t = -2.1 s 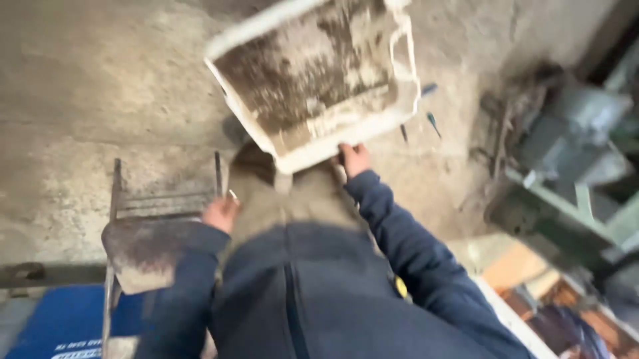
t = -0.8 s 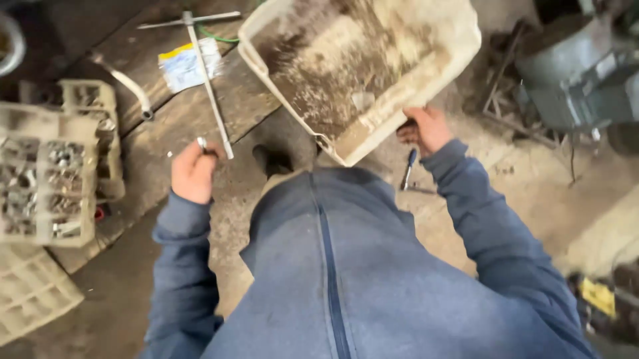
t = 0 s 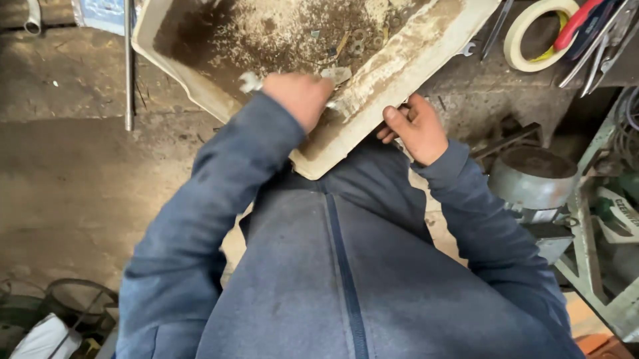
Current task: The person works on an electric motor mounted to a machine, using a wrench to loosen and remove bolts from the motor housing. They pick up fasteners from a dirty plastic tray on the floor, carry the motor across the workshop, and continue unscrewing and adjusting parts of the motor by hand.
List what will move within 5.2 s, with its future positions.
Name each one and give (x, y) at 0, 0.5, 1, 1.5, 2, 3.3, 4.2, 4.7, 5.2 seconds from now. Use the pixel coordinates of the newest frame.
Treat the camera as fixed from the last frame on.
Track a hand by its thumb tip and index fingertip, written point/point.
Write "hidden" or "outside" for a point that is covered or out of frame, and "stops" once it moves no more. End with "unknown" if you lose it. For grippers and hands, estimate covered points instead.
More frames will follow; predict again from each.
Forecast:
dirty white plastic tray: (305, 52) (302, 53) (302, 53) (302, 49) (303, 54) (301, 49) (327, 10) (428, 69) (428, 69)
small steel combination wrench: (290, 93) (304, 56) (259, 49) (239, 68) (245, 64) (204, 87) (237, 67) (386, 182) (509, 240)
flat gray scrap piece: (337, 75) (315, 62) (284, 44) (248, 16) (254, 14) (254, 14) (254, 14) hidden hidden
left hand: (321, 96)/(319, 92) (327, 58)/(328, 51) (279, 61)/(267, 30) (221, 64)/(240, 30) (228, 62)/(243, 26) (214, 64)/(210, 45) (243, 57)/(250, 37) (385, 184)/(413, 162) (489, 233)/(511, 224)
right hand: (390, 110)/(387, 101) (399, 131)/(396, 123) (405, 123)/(402, 116) (356, 72)/(363, 50) (343, 104)/(336, 83) (361, 48)/(360, 33) (399, 147)/(405, 138) (413, 214)/(435, 199) (517, 257)/(528, 253)

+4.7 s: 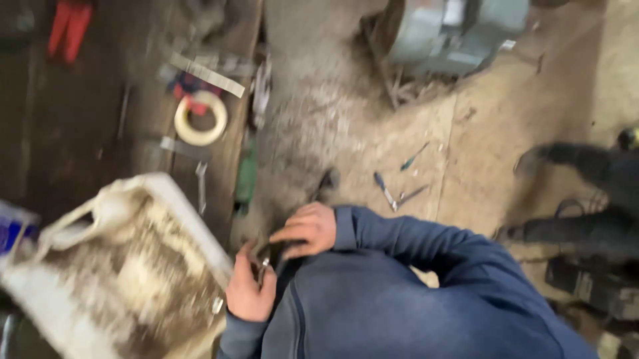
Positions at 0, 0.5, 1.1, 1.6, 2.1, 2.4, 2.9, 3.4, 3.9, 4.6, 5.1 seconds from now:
small steel combination wrench: (263, 266) (377, 138) (510, 24) (485, 43) (500, 30) (463, 83) (411, 157) (369, 217) (384, 264) (424, 354) outside
left hand: (266, 266)/(252, 240) (375, 148)/(375, 121) outside outside/(450, 8) outside (464, 5)/(460, 5) (478, 11)/(467, 17) (418, 115)/(417, 118) (450, 202)/(448, 192) (502, 231)/(500, 232) (472, 253)/(470, 252)
right hand: (286, 257)/(273, 239) (389, 138)/(386, 127) (526, 25)/(508, 22) (493, 43)/(476, 40) (499, 27)/(495, 31) (464, 50)/(454, 61) (340, 125)/(329, 133) (377, 210)/(368, 214) (391, 260)/(383, 259) (432, 351)/(422, 349) outside

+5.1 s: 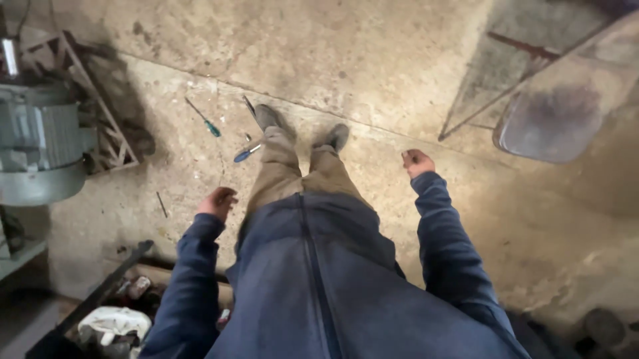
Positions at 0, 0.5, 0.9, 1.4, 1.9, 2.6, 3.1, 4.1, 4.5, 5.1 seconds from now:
small steel combination wrench: (407, 158) (400, 158) (332, 165) (344, 155) (363, 147) (331, 123) (263, 90) (311, 115) (382, 136) (429, 132)
left hand: (231, 195)/(234, 191) (218, 155)/(223, 152) (160, 143)/(166, 139) (198, 192)/(205, 187) (223, 233)/(227, 225) (216, 208)/(222, 202) (163, 122)/(166, 118) (177, 106)/(178, 106) (219, 53)/(217, 52) (327, 20)/(323, 20)
right hand: (403, 151)/(404, 155) (395, 153)/(398, 153) (326, 163)/(331, 162) (341, 151)/(342, 156) (359, 144)/(360, 148) (327, 120)/(331, 123) (259, 89)/(267, 91) (304, 112)/(312, 112) (378, 129)/(380, 135) (428, 124)/(424, 131)

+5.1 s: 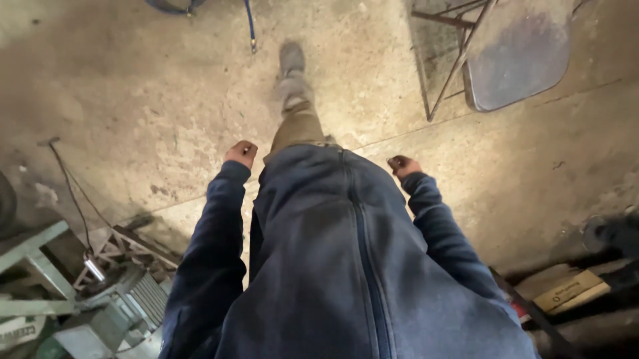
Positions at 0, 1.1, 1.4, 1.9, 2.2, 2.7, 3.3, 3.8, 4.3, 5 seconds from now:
small steel combination wrench: (393, 164) outside outside outside outside (315, 62) (300, 124) (273, 169) (299, 173) (391, 179)
left hand: (256, 146)/(253, 145) outside (272, 29)/(270, 31) (376, 87)/(374, 90) (398, 136)/(398, 137) (422, 166)/(421, 162) (441, 163)/(439, 159) (432, 127)/(432, 122) (429, 95)/(423, 105) (441, 167)/(441, 163)
right hand: (387, 160)/(390, 162) outside outside outside outside (324, 67)/(312, 57) (303, 127)/(295, 122) (278, 168)/(272, 163) (306, 176)/(299, 168) (399, 180)/(388, 175)

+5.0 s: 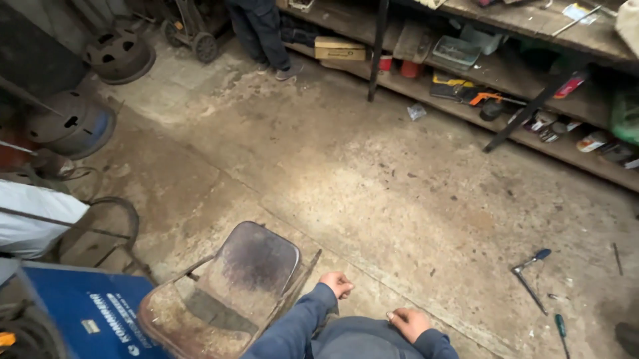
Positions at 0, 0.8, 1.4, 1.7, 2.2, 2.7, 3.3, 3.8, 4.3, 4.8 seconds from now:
small steel combination wrench: (393, 317) (391, 310) (493, 265) (528, 252) outside outside outside outside outside outside
left hand: (353, 284)/(350, 285) (368, 296)/(374, 296) (461, 257)/(459, 260) (517, 252)/(514, 257) (579, 187)/(585, 193) outside outside outside outside outside
right hand: (389, 315)/(392, 317) (387, 309)/(391, 312) (493, 269)/(493, 273) (536, 253)/(534, 251) (635, 221)/(633, 228) outside outside outside outside outside

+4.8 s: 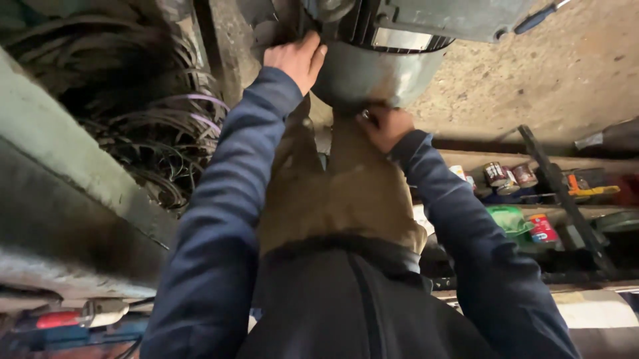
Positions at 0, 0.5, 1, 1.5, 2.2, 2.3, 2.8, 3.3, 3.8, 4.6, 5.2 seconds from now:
small steel combination wrench: (367, 117) (350, 104) (312, 57) (304, 60) (320, 45) (323, 54) (306, 64) (326, 68) (318, 65) (312, 73) (319, 44)
left hand: (324, 47)/(314, 45) (324, 44)/(317, 48) (313, 47)/(306, 44) (311, 43)/(301, 37) (308, 46)/(308, 35) (308, 47)/(301, 51) (308, 43)/(304, 37) (312, 38)/(304, 35) (293, 51)/(292, 49) (308, 40)/(301, 33) (301, 43)/(296, 38)
right hand: (359, 119)/(370, 118) (345, 114)/(353, 103) (302, 67)/(305, 59) (285, 81)/(281, 78) (321, 47)/(332, 45) (331, 71)/(334, 60) (284, 90)/(287, 84) (328, 104)/(334, 104) (338, 85)/(343, 75) (307, 110)/(308, 104) (336, 53)/(350, 38)

